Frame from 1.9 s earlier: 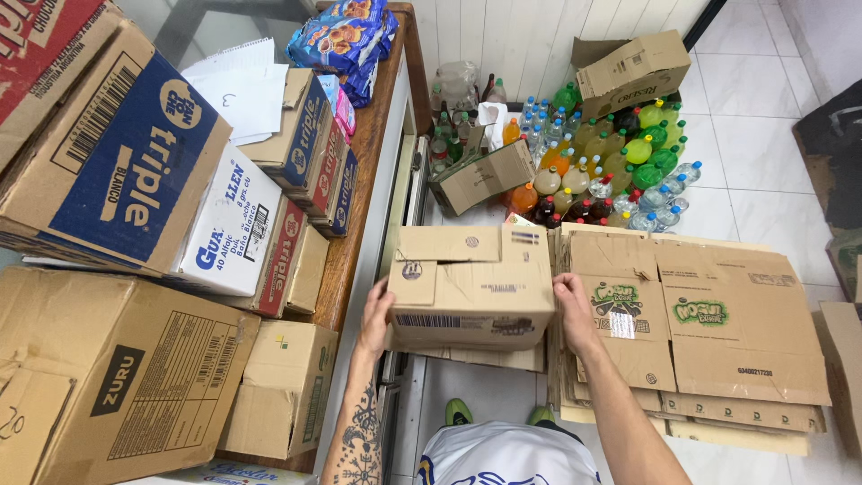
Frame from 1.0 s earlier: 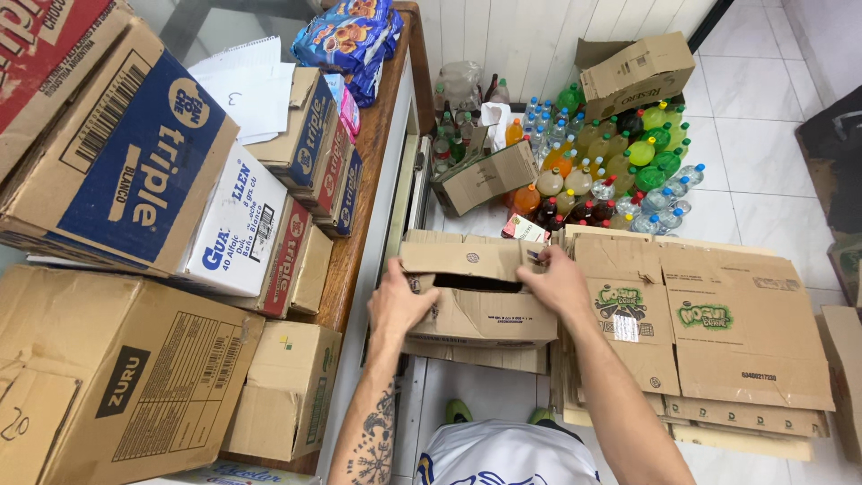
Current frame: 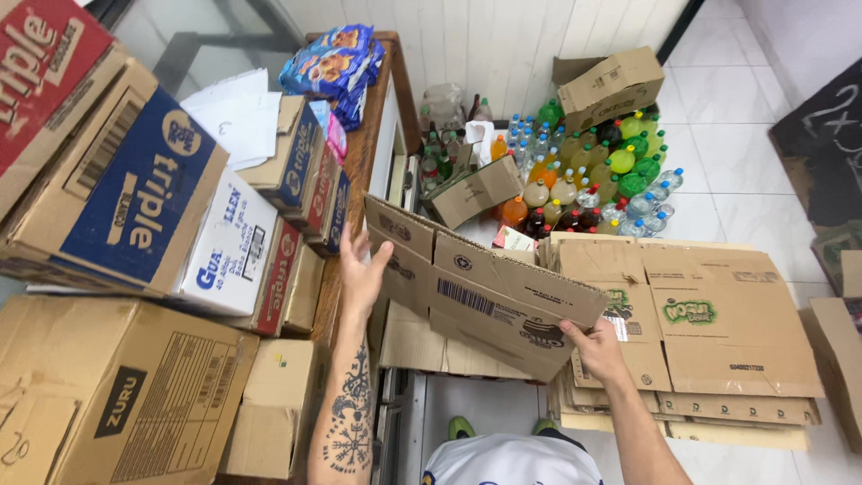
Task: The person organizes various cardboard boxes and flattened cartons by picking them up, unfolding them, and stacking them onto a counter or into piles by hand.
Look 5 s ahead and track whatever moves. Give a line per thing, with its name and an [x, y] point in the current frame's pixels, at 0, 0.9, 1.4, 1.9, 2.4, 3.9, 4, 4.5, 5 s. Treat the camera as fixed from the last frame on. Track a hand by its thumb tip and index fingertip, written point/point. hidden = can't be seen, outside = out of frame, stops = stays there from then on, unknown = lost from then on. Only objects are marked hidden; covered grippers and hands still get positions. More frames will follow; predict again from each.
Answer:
brown Oreo cardboard box: [478, 294] [611, 313] [706, 320] [703, 319] [674, 309] stops
brown ZURU cardboard box: [121, 391] [121, 391] [121, 391] [121, 391] [121, 391] [121, 391] [121, 391] [116, 386] [103, 396]
left hand: [392, 244]/[346, 224] [498, 283]/[486, 274] [595, 322]/[576, 282] [599, 343]/[571, 313] [485, 420]/[448, 401] outside outside outside outside
right hand: [559, 325]/[555, 315] [725, 352]/[737, 333] [804, 353]/[841, 341] [746, 361]/[764, 338] [579, 371]/[569, 345] outside outside [234, 382]/[223, 342] [230, 369]/[229, 337]

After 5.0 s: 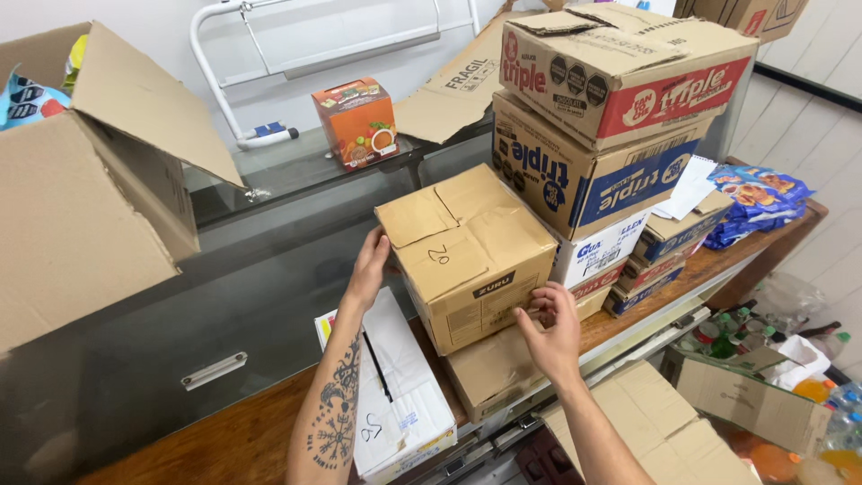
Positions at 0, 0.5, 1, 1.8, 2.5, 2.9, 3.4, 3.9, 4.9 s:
brown ZURU cardboard box: [466, 256] [556, 325] [671, 440] outside outside outside outside [758, 450] [740, 472]
left hand: [387, 233]/[392, 223] [439, 334]/[451, 268] [593, 444]/[574, 392] [660, 478]/[690, 442] outside/[687, 449] [680, 430]/[678, 411] [693, 404]/[688, 409] [668, 376]/[689, 397] outside/[738, 414]
right hand: [517, 311]/[535, 294] [601, 399]/[643, 393] outside outside [729, 456]/outside outside outside outside [764, 443]/[838, 484]

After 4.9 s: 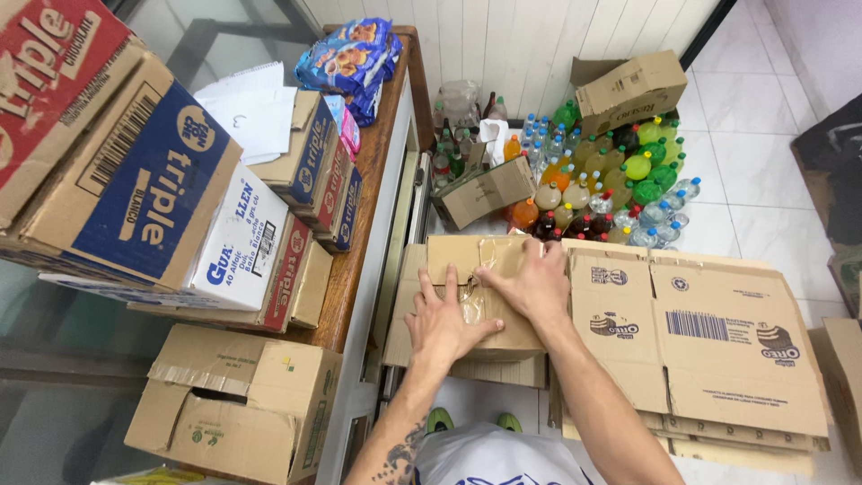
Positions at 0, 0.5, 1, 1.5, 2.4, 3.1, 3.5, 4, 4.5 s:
brown ZURU cardboard box: [485, 296] [485, 297] [494, 289] [497, 284] [596, 301] [743, 332] [746, 328] [704, 330] [704, 330]
left hand: [504, 325]/[451, 268] [481, 322]/[442, 260] [413, 294]/[399, 253] [423, 270]/[393, 247] [485, 260]/[483, 259] [613, 351]/[602, 311] [634, 360]/[621, 331] [562, 374]/[546, 350] [385, 459]/[366, 434]
right hand: [476, 273]/[523, 253] [483, 262]/[518, 251] [571, 246]/[533, 241] [543, 328]/[545, 314] [656, 347]/[683, 320] [770, 358]/[789, 342] [728, 384]/[708, 357] [691, 380]/[679, 351] [510, 390]/[498, 380]

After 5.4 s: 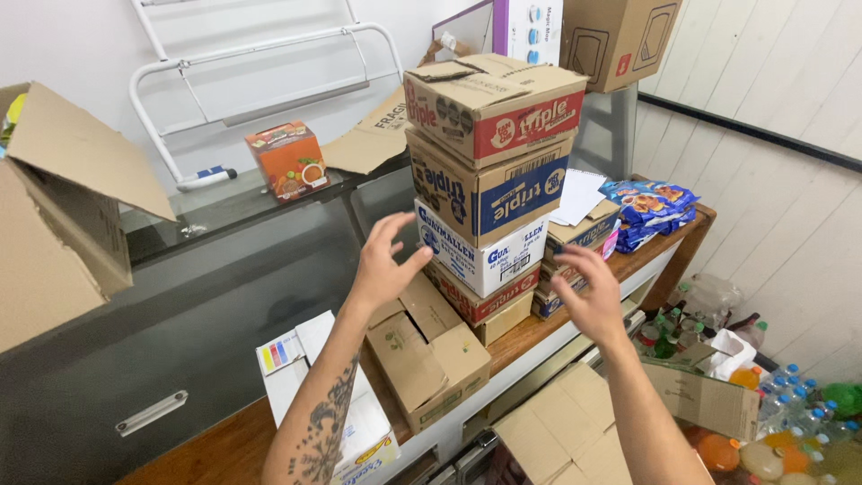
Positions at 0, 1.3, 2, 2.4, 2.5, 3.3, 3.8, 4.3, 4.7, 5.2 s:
large blue Triple Blanco carton: [492, 186] [316, 309] outside outside outside outside outside outside outside outside
large red Triple Chocolate carton: [494, 105] [280, 182] [208, 426] [159, 451] [173, 452] [324, 346] [327, 333] stops
left hand: [432, 250]/[414, 214] [255, 336]/[144, 263] outside outside outside [272, 474]/[213, 428] outside outside outside outside
right hand: [551, 276]/[551, 256] [361, 281]/[361, 207] outside/[273, 458] outside/[221, 471] outside/[221, 475] [337, 434]/[353, 370] outside outside outside outside

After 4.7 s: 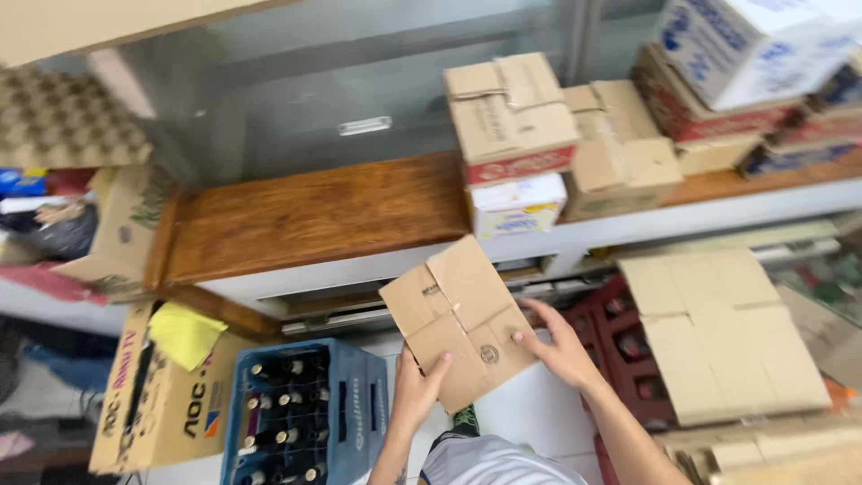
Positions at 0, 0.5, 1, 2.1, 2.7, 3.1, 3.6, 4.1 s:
large blue Triple Blanco carton: [458, 323] [683, 360] [779, 303] [818, 298] [825, 300] outside [826, 289] [847, 281]
left hand: [447, 357]/[422, 336] [625, 367]/[584, 330] [714, 332]/[673, 313] [748, 295]/[732, 272] [738, 229]/[725, 256] [767, 218]/[775, 233] [728, 263]/[762, 246] [773, 301]/[784, 255]
right hand: [517, 335]/[521, 302] [692, 408]/[708, 389] [793, 352]/[813, 345] [786, 314]/[813, 355] outside outside [846, 347]/[860, 373] [818, 295]/outside

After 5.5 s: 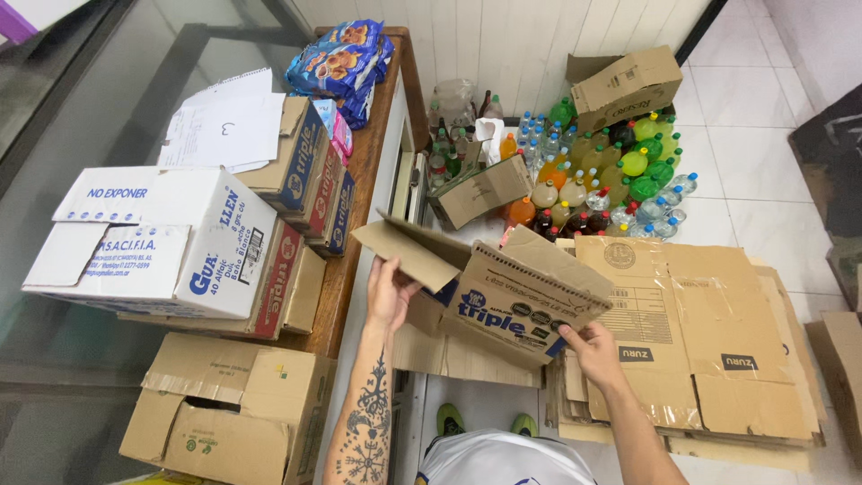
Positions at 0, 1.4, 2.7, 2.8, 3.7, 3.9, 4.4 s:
large blue Triple Blanco carton: [485, 294] [687, 335] [604, 290] stops
white Guaymallen box: [155, 242] [155, 242] [155, 242] [155, 242] [165, 247] [151, 279] [318, 310]
left hand: [395, 258]/[393, 245] [581, 327]/[561, 294] [211, 322]/[186, 306] [186, 324]/[149, 311] [64, 266]/[47, 265] [53, 309]/[24, 317] [266, 408]/[169, 361]
right hand: [555, 324]/[556, 331] [759, 377]/[767, 354] [469, 309]/[466, 293] [417, 292]/[414, 268] [195, 340]/[204, 241] [209, 355]/[227, 249] [429, 325]/[430, 287]

